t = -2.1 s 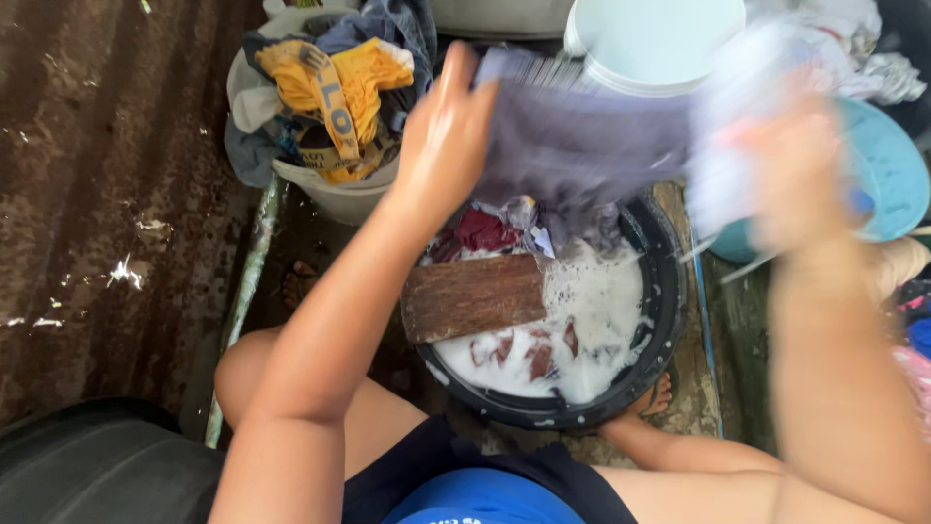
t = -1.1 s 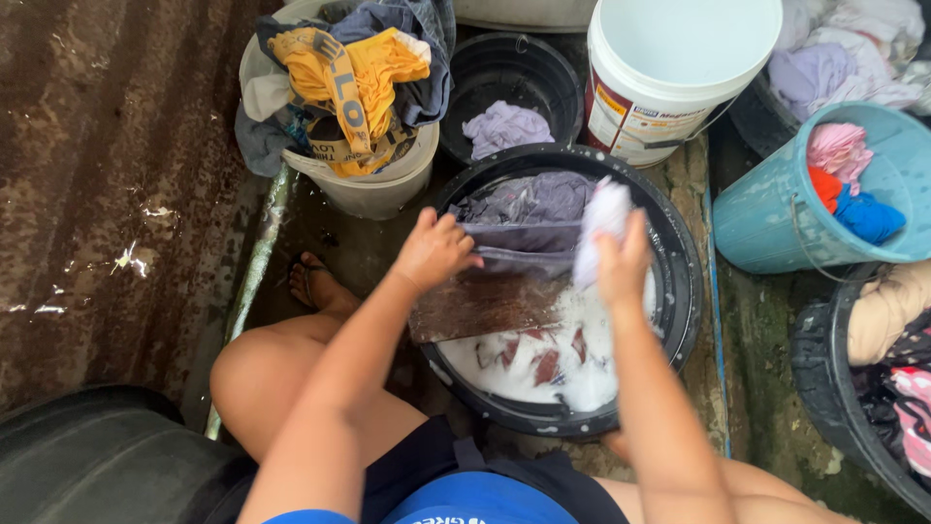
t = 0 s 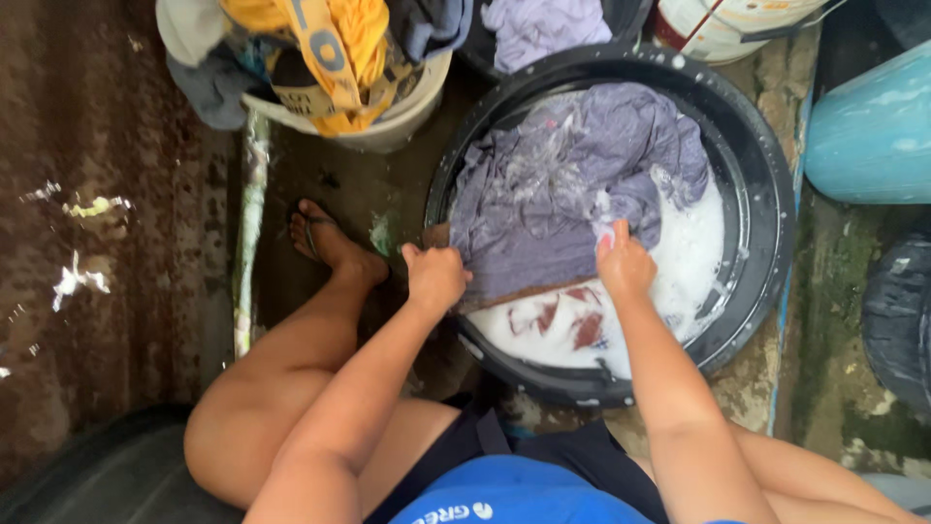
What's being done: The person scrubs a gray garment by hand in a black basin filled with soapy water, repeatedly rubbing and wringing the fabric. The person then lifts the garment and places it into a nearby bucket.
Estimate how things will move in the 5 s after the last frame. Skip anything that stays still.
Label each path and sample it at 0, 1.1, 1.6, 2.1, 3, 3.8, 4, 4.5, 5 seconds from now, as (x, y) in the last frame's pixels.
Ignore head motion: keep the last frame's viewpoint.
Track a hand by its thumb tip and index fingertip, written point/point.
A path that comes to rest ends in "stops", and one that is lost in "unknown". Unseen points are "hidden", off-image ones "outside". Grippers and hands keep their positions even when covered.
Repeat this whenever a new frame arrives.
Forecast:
gray garment: (567, 189) (575, 186) (573, 183) (570, 178) (565, 183) (576, 193) (581, 199) (600, 210) (583, 208)
pale lilac scrubbing pad: (604, 233) (686, 277) (666, 246) (603, 215) (626, 239) (612, 266) (577, 284) (579, 291) (647, 250)
left hand: (468, 275)/(452, 274) (483, 277)/(488, 275) (487, 273)/(488, 269) (475, 263)/(459, 252) (461, 260)/(461, 258) (521, 338)/(530, 320) (538, 331)/(547, 314) (538, 305)/(531, 282) (509, 306)/(492, 290)
right hand: (583, 246)/(599, 228) (660, 273)/(685, 268) (652, 253)/(672, 239) (588, 226)/(601, 217) (601, 250)/(611, 247) (622, 261)/(596, 268) (588, 275)/(562, 282) (592, 284)/(565, 288) (652, 260)/(651, 237)

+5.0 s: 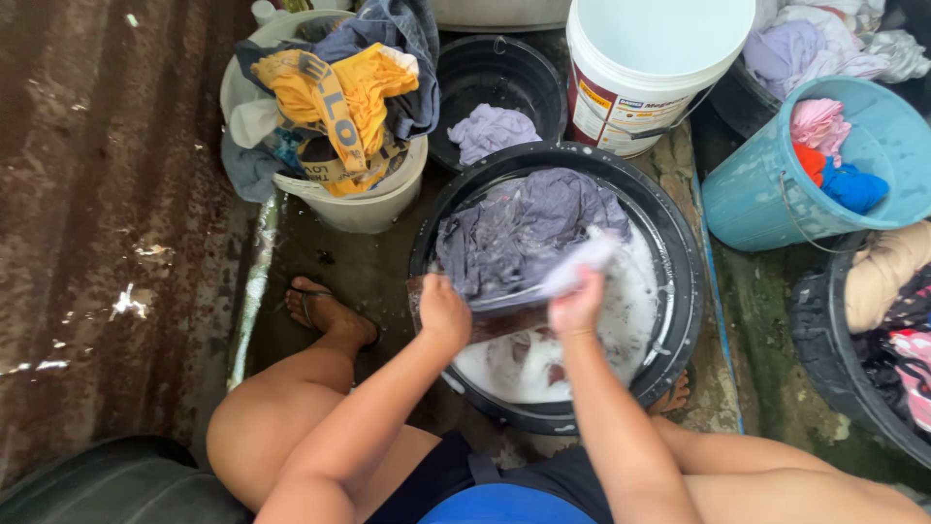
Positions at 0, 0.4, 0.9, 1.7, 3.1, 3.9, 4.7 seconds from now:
gray garment: (524, 236) (526, 221) (525, 223) (504, 239) (522, 233) (520, 236) (513, 234)
pale lilac scrubbing pad: (579, 265) (528, 274) (521, 291) (589, 244) (606, 260) (552, 286) (569, 261)
left hand: (475, 321)/(460, 310) (487, 268)/(488, 271) (494, 235)/(498, 223) (490, 235)/(522, 232) (461, 198)/(505, 210) (499, 276)/(491, 248) (493, 227)/(496, 221)
right hand: (584, 271)/(581, 255) (526, 292)/(530, 257) (528, 307)/(506, 269) (597, 244)/(578, 231) (609, 268)/(597, 244) (559, 283)/(540, 271) (583, 263)/(562, 237)

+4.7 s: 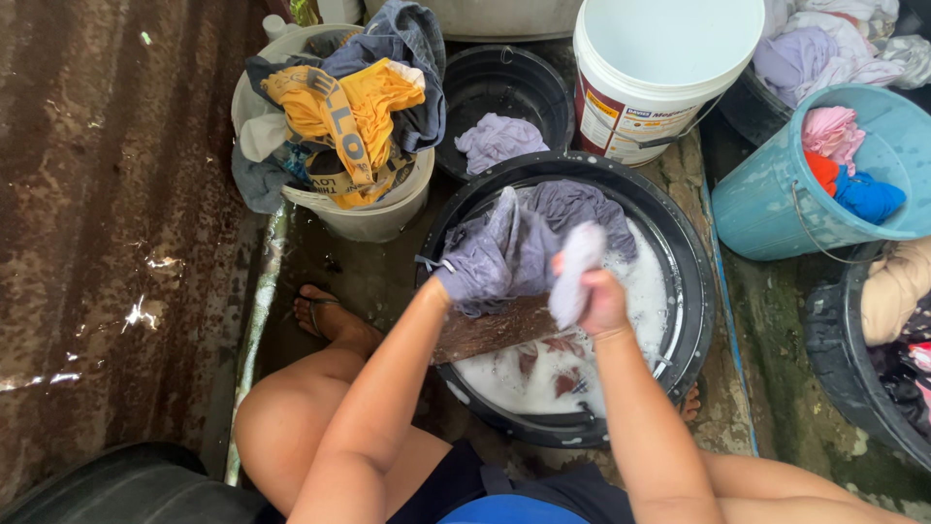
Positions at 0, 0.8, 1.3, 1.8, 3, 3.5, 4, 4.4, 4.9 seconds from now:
gray garment: (521, 245) (523, 237) (508, 225) (523, 243) (523, 242) (518, 251) (530, 221) (530, 246) (526, 248)
pale lilac scrubbing pad: (576, 272) (552, 244) (609, 217) (657, 279) (502, 318) (615, 270) (703, 215) (507, 295) (502, 296)
left hand: (501, 237)/(504, 231) (462, 229)/(461, 226) (419, 209)/(420, 215) (472, 287)/(456, 292) (454, 314)/(449, 327) (461, 305)/(451, 303) (413, 239)/(422, 240) (464, 304)/(443, 313) (452, 315)/(440, 317)
right hand: (590, 275)/(569, 248) (558, 231)/(549, 225) (615, 212)/(612, 199) (655, 271)/(650, 268) (505, 338)/(523, 325) (615, 271)/(619, 272) (708, 218)/(716, 211) (530, 296)/(550, 285) (495, 312)/(514, 292)

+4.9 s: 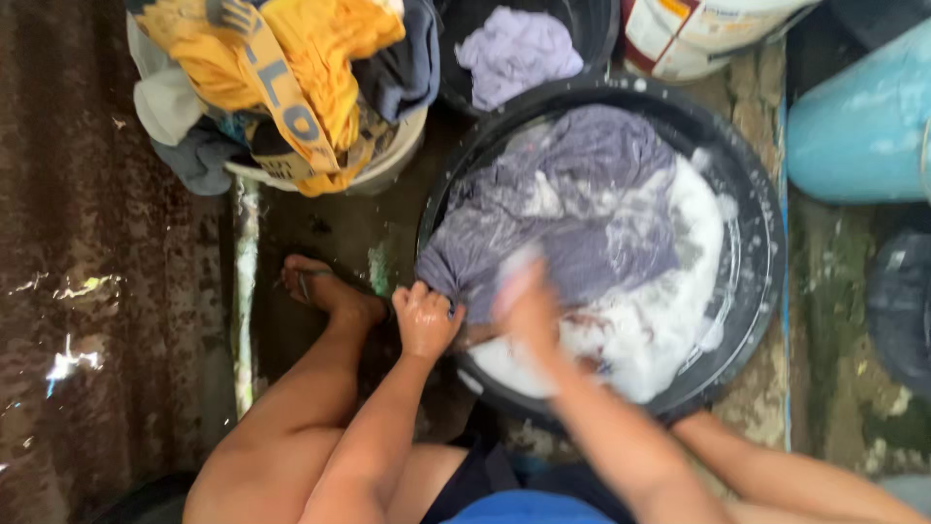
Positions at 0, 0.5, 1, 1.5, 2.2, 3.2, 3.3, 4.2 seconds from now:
gray garment: (550, 218) (552, 212) (549, 211) (573, 220) (541, 227) (522, 224) (526, 230) (529, 233)
pale lilac scrubbing pad: (518, 274) (512, 274) (680, 242) (700, 232) (621, 260) (564, 252) (471, 312) (649, 244)
left hand: (459, 302)/(445, 306) (460, 298)/(445, 301) (458, 278)/(442, 275) (464, 228)/(472, 220) (449, 263)/(450, 264) (466, 297)/(453, 282) (462, 299)/(449, 291) (463, 294)/(450, 289)
right hand: (510, 293)/(533, 268) (525, 274)/(509, 300) (660, 253)/(690, 240) (697, 231)/(711, 219) (621, 259)/(645, 243) (551, 264)/(579, 250) (490, 322)/(507, 301) (642, 249)/(670, 234)

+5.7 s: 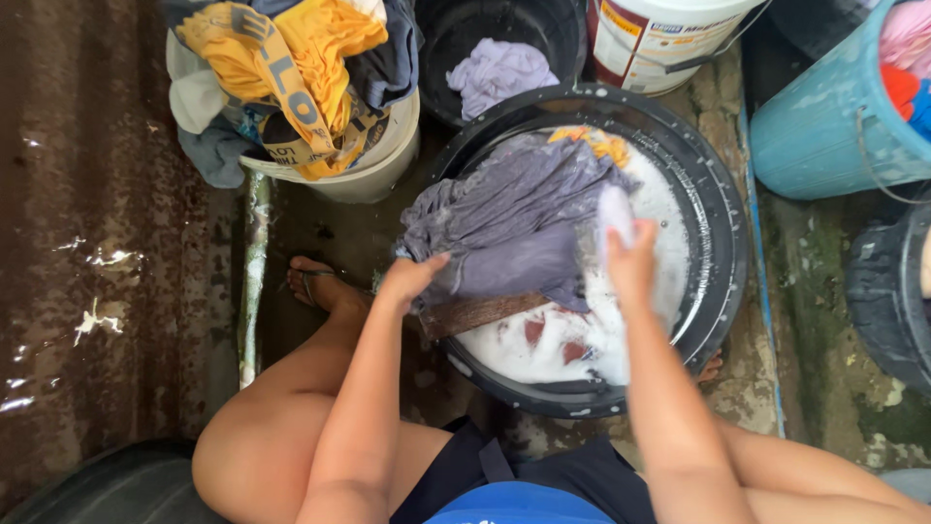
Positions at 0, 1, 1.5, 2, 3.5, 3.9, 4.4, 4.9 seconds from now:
pale lilac scrubbing pad: (615, 220) (591, 238) (625, 205) (652, 282) (599, 265) (593, 270) (554, 305) (578, 254)
left hand: (448, 260)/(435, 259) (441, 293)/(423, 293) (456, 231)/(458, 243) (454, 293)/(442, 289) (466, 294)/(442, 287) (469, 295)/(445, 284) (475, 278)/(474, 273) (452, 242)/(453, 250)
right hand: (611, 233)/(633, 226) (587, 251)/(611, 233) (613, 217)/(635, 199) (645, 276)/(655, 282) (592, 278)/(606, 267) (591, 280)/(609, 264) (554, 307)/(573, 296) (580, 254)/(586, 251)

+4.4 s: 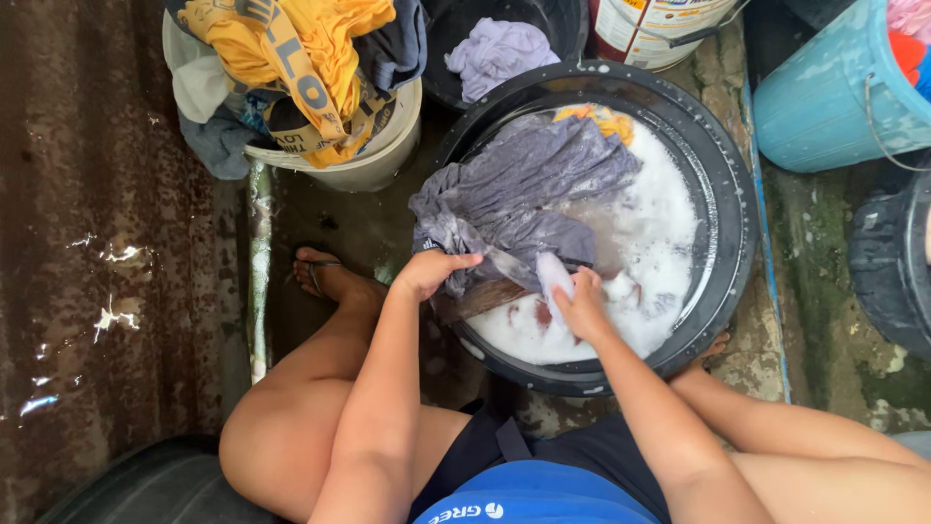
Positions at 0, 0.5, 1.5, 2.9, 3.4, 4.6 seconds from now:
pale lilac scrubbing pad: (556, 282) (579, 230) (592, 250) (539, 250) (639, 244) (557, 231)
left hand: (478, 258)/(476, 254) (453, 223)/(453, 231) (435, 242)/(433, 248) (454, 259)/(433, 267) (467, 242)/(467, 253) (472, 271)/(455, 274)
right hand: (556, 284)/(574, 273) (581, 230)/(587, 227) (599, 256)/(611, 246) (538, 262)/(545, 246) (626, 245)/(652, 230) (556, 237)/(580, 222)

